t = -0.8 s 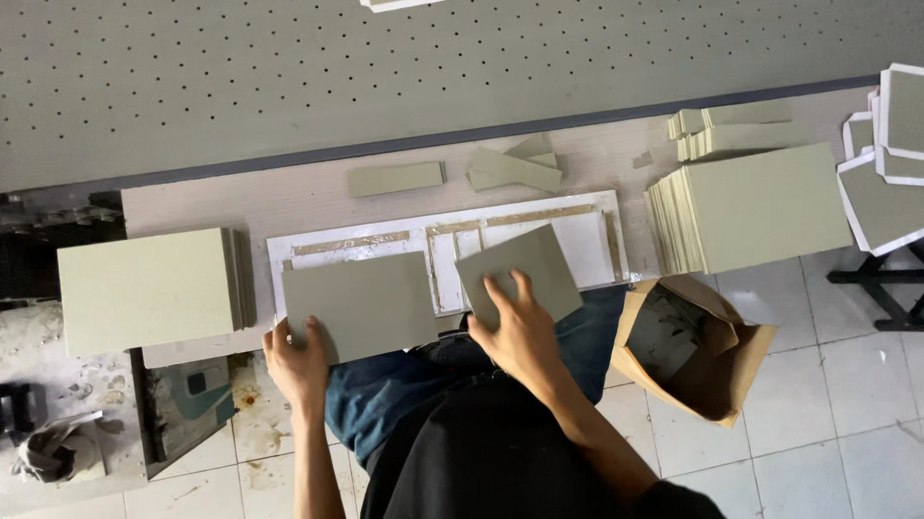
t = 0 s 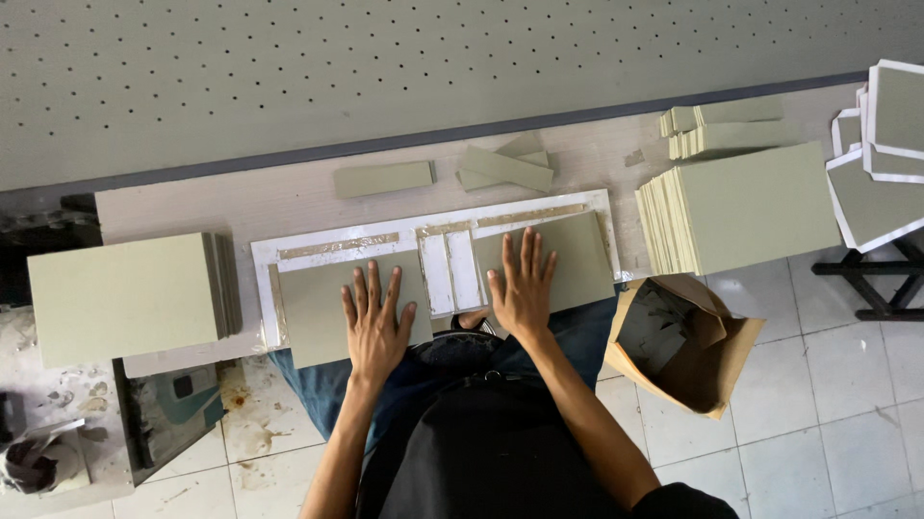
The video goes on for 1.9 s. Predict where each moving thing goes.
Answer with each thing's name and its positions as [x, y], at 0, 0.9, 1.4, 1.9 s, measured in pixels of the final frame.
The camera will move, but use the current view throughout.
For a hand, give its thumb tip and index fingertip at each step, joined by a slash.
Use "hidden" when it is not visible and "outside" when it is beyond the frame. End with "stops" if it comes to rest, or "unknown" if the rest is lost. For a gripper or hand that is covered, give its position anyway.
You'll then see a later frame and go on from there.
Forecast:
narrow grey cardboard strip: [507, 169] [507, 169] [506, 167] [494, 203]
left hand: [413, 306]/[397, 268] [415, 289]/[374, 241] [395, 194]/[388, 163] [411, 193]/[377, 184]
right hand: [491, 270]/[506, 235] [489, 233]/[528, 186] [524, 191]/[534, 166] [494, 234]/[512, 204]

